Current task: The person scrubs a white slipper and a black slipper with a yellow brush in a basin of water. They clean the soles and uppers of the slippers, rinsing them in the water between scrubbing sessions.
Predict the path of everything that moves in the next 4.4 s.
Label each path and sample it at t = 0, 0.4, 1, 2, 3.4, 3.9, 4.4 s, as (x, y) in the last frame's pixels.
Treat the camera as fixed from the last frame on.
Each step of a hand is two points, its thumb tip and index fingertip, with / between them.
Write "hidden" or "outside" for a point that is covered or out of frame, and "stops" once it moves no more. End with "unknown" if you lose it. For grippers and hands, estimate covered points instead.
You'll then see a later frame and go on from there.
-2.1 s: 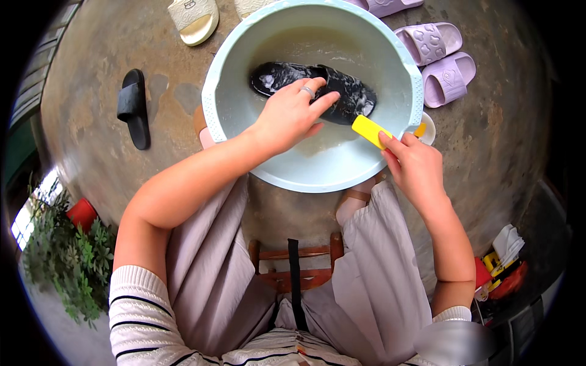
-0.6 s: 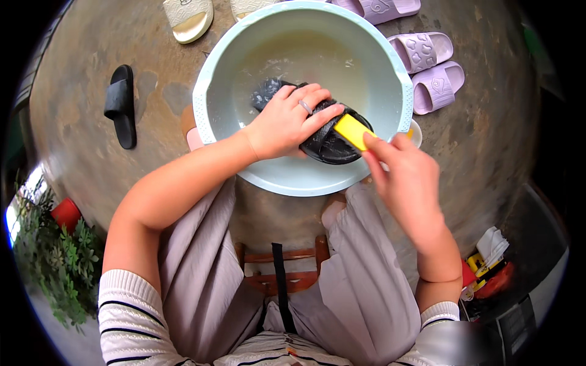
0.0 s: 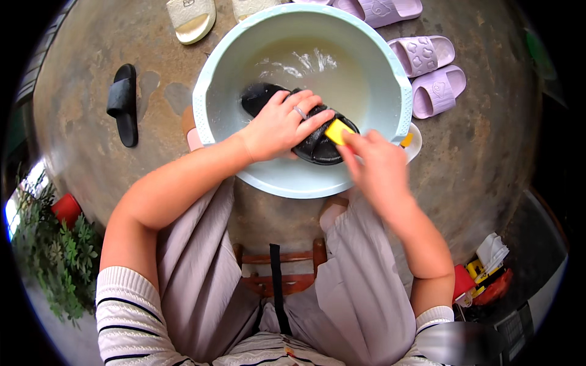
black slipper: (302, 124) (299, 128) (303, 128) (303, 96) (265, 116) (258, 112) (271, 87)
yellow brush with red handle: (349, 140) (350, 151) (352, 143) (367, 108) (316, 113) (288, 121) (299, 110)
left hand: (292, 151)/(333, 115) (293, 151)/(328, 119) (289, 152)/(331, 117) (299, 124)/(297, 58) (254, 149)/(265, 125) (254, 134)/(260, 110) (244, 65)/(239, 52)
right hand: (346, 153)/(350, 142) (352, 165)/(353, 152) (351, 157)/(353, 143) (371, 138)/(375, 114) (314, 131)/(317, 115) (300, 130)/(301, 117) (292, 126)/(296, 114)

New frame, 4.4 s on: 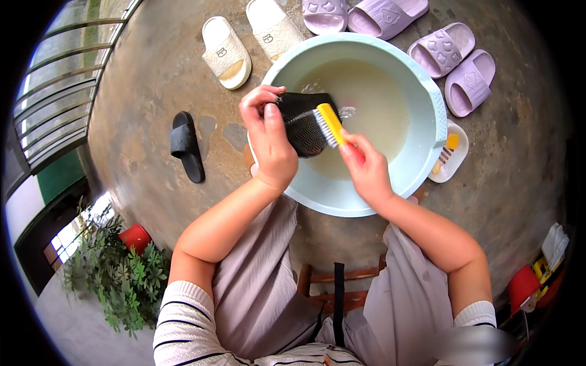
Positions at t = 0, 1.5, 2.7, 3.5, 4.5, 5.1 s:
black slipper: (305, 122) (289, 137) (300, 125) (295, 127) (305, 137) (308, 135)
yellow brush with red handle: (339, 135) (325, 171) (306, 134) (333, 159) (298, 129) (281, 134)
left hand: (278, 108)/(271, 97) (306, 172)/(251, 121) (315, 156)/(240, 93) (307, 159)/(267, 105) (276, 162)/(281, 157) (278, 160)/(284, 157)
right hand: (336, 151)/(337, 139) (334, 181)/(328, 164) (321, 160)/(312, 139) (336, 170)/(334, 154) (306, 152)/(302, 137) (295, 147)/(287, 128)

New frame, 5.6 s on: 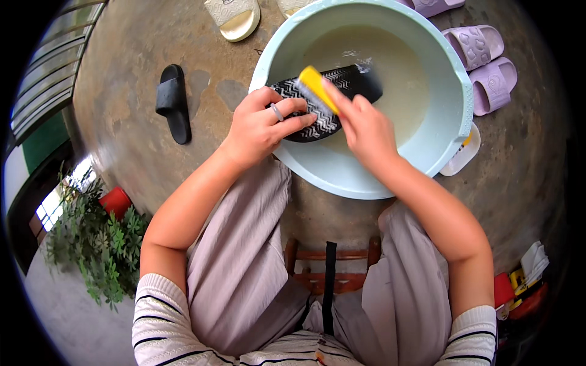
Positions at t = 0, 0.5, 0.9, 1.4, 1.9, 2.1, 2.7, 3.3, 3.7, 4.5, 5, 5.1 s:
black slipper: (322, 103) (336, 108) (347, 121) (340, 122) (336, 118) (336, 118) (346, 120) (334, 129) (329, 139) (353, 127) (370, 113) (369, 112)
yellow brush with red handle: (326, 95) (328, 94) (353, 108) (367, 114) (372, 141) (354, 151) (355, 101) (375, 115) (346, 133) (418, 98) (441, 87) (441, 85)
left hand: (285, 125)/(307, 114) (313, 133)/(321, 130) (335, 154)/(344, 151) (325, 162)/(350, 148) (320, 155)/(326, 147) (318, 154)/(320, 150) (322, 156)/(335, 150) (313, 166)/(330, 154) (311, 178)/(328, 167) (333, 185)/(346, 183) (358, 144)/(351, 74) (363, 145)/(351, 76)
right hand: (335, 118)/(324, 88) (335, 113)/(331, 86) (356, 124)/(354, 104) (370, 125)/(369, 104) (376, 158)/(373, 134) (363, 160)/(357, 137) (358, 117)/(355, 99) (375, 126)/(375, 107) (351, 146)/(346, 122) (393, 117)/(421, 77) (412, 104)/(446, 60) (414, 104)/(447, 61)

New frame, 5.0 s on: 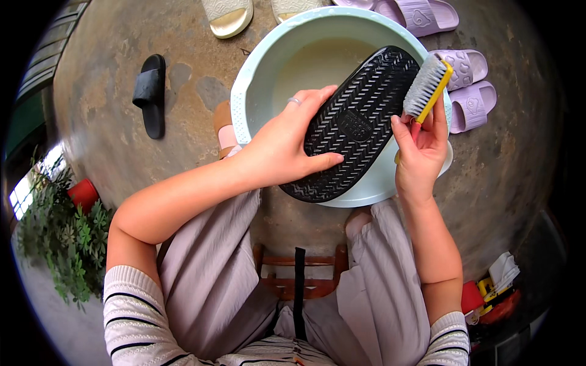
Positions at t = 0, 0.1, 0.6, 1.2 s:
black slipper: (353, 124) (351, 123) (353, 109) (328, 102)
yellow brush with red handle: (424, 106) (425, 105) (430, 110) (397, 99)
left hand: (337, 153)/(339, 85) (342, 155)/(338, 87) (343, 146)/(327, 91) (273, 134)/(298, 38)
right hand: (394, 120)/(433, 81) (396, 120)/(434, 83) (405, 119)/(431, 89) (375, 133)/(398, 77)

